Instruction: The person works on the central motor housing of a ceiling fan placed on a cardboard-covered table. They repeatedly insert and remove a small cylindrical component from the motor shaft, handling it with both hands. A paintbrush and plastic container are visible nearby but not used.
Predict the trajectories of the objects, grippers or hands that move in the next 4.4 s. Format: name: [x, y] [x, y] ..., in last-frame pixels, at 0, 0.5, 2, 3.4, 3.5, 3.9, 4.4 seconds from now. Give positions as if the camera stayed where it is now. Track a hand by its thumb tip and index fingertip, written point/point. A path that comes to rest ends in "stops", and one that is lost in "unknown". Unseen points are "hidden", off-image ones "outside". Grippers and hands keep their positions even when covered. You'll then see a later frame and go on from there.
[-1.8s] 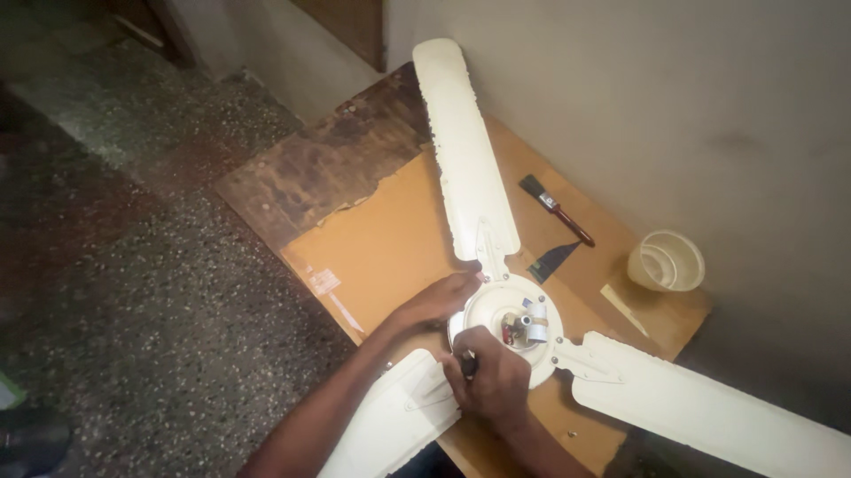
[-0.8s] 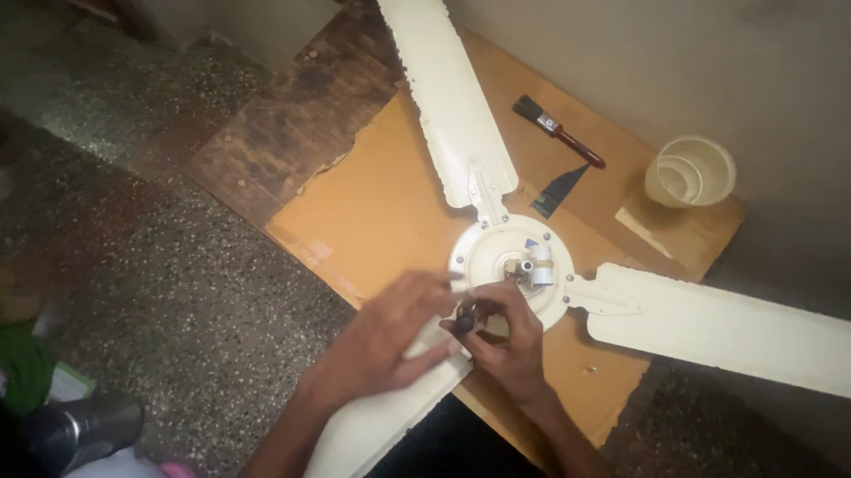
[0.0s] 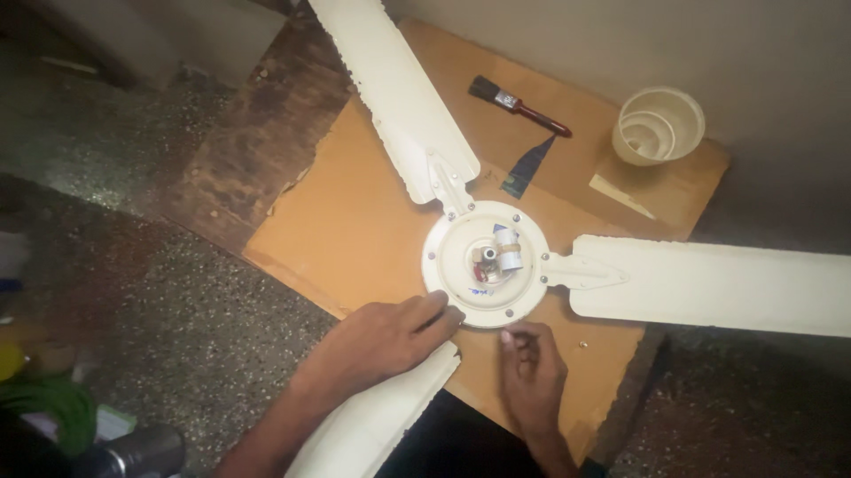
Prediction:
left hand: [425, 341]/[447, 312] [422, 320]/[432, 302] [433, 330]/[430, 312] [429, 325]/[429, 303] stops
right hand: [504, 333]/[509, 327] [489, 355]/[509, 336] [453, 359]/[452, 353] [499, 324]/[464, 342] [499, 326]/[469, 346] [500, 324]/[466, 337] [487, 332]/[462, 342]

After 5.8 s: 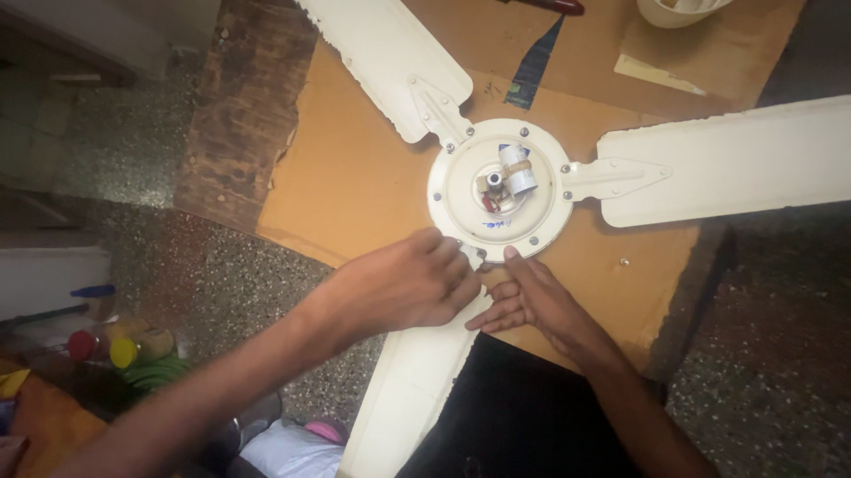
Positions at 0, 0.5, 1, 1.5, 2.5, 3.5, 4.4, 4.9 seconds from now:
left hand: [440, 287]/[439, 275] [439, 276]/[446, 263] [464, 263]/[497, 235] [463, 255]/[471, 214] [449, 251]/[429, 244] [443, 277]/[476, 259] [442, 267]/[455, 253] [433, 265]/[455, 252]

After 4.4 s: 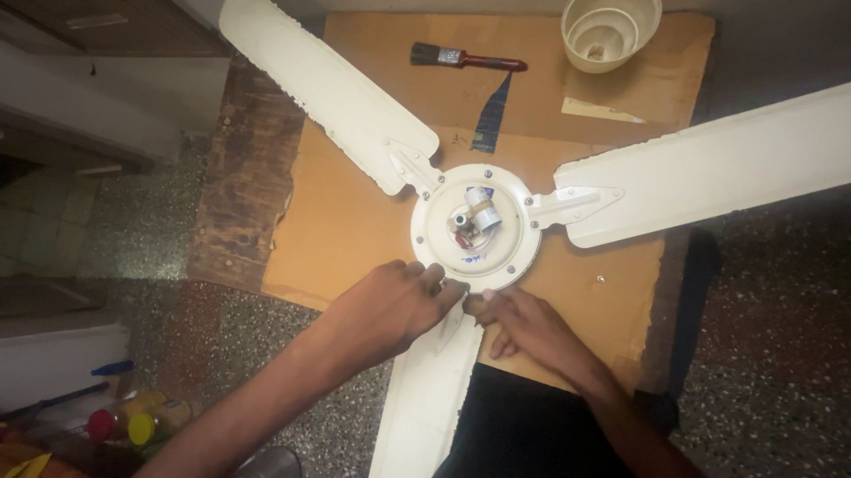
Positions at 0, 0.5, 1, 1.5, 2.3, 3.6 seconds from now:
left hand: [427, 307]/[437, 293] [419, 306]/[437, 292] [412, 301]/[421, 291] [422, 300]/[428, 293] [418, 298]/[435, 274] [451, 283]/[443, 257]
right hand: [494, 296]/[489, 307] [506, 278]/[466, 293] [519, 267]/[473, 290] [476, 307]/[473, 296] [463, 298]/[467, 292] [468, 294]/[469, 287]

